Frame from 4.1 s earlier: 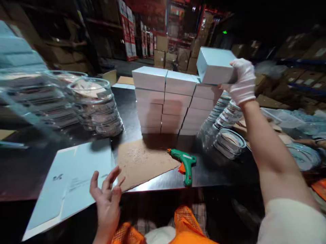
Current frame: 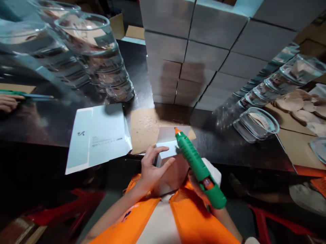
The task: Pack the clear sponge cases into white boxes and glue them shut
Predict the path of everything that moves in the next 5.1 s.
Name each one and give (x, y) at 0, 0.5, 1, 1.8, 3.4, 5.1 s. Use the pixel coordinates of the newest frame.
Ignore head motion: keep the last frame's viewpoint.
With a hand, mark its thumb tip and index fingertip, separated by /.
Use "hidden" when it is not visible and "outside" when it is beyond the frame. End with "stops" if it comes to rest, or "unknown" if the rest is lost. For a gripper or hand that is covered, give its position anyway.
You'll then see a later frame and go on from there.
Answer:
green hot glue gun: (196, 165) (195, 155) (198, 136) stops
white box: (172, 161) (170, 163) (170, 166) (170, 172) hidden (180, 145)
clear sponge case: (260, 122) (260, 122) (260, 122) (260, 122) hidden (177, 150)
left hand: (170, 157)/(167, 152) (168, 158)/(164, 153) (163, 158)/(159, 152) (164, 161)/(159, 159) unknown
right hand: (186, 173)/(189, 171) (193, 165)/(196, 167) (201, 133)/(197, 142) (183, 169)/(176, 156) unknown

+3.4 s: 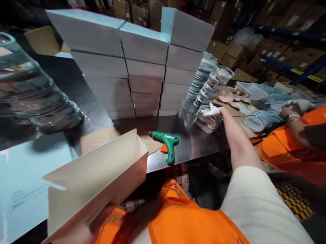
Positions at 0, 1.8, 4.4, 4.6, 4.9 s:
green hot glue gun: (166, 142) (166, 142) (160, 140) (160, 141) (143, 139)
white box: hidden (146, 154) (136, 178) (134, 179) (145, 176)

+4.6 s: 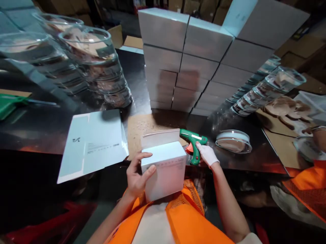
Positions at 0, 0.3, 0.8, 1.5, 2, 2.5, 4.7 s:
white box: (164, 168) (173, 170) (167, 176) (183, 133) (216, 11) (212, 16) (212, 16)
white box: (93, 142) (93, 142) (93, 142) (93, 142) (93, 142) (93, 140) (172, 169)
left hand: (154, 164)/(150, 157) (163, 168)/(160, 160) (160, 162)/(158, 160) (117, 146)/(119, 132) (103, 158)/(95, 147) (89, 136)/(69, 143) unknown
right hand: (195, 139)/(193, 148) (183, 146)/(181, 139) (180, 165)/(174, 157) (201, 149)/(202, 142) outside/(240, 23) (186, 155)/(187, 164) (188, 165)/(192, 155)

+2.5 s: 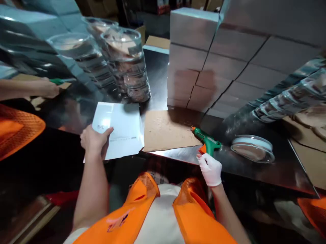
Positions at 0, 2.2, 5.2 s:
white box: (117, 130) (186, 168) (182, 173)
right hand: (199, 156)/(200, 166) (203, 167)/(207, 157) (207, 164)/(193, 154)

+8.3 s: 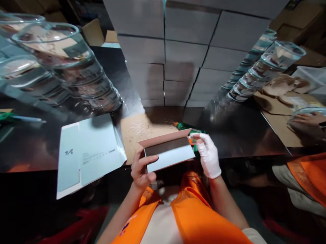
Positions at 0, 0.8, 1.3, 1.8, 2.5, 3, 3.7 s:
green hot glue gun: (188, 130) (202, 142) (175, 169) (202, 143) (193, 138) stops
white box: (168, 151) (166, 168) (169, 164) (168, 168) (174, 172) (167, 174) (162, 160)
left hand: (156, 177)/(154, 159) (160, 163)/(155, 157) (164, 164)/(162, 158) (161, 162)/(156, 156) (164, 166)/(158, 160) (161, 162)/(157, 161) (135, 141)/(134, 141)
right hand: (196, 140)/(194, 137) (193, 154)/(191, 153) (176, 171)/(178, 171) (194, 152)/(196, 154) (180, 145)/(177, 139) (179, 167)/(172, 156) (181, 172)/(174, 175)

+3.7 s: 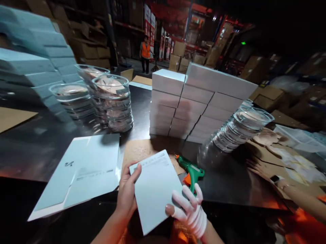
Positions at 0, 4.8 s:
white box: (157, 190) (175, 66)
right hand: (173, 211)/(166, 211) (249, 126)/(248, 121)

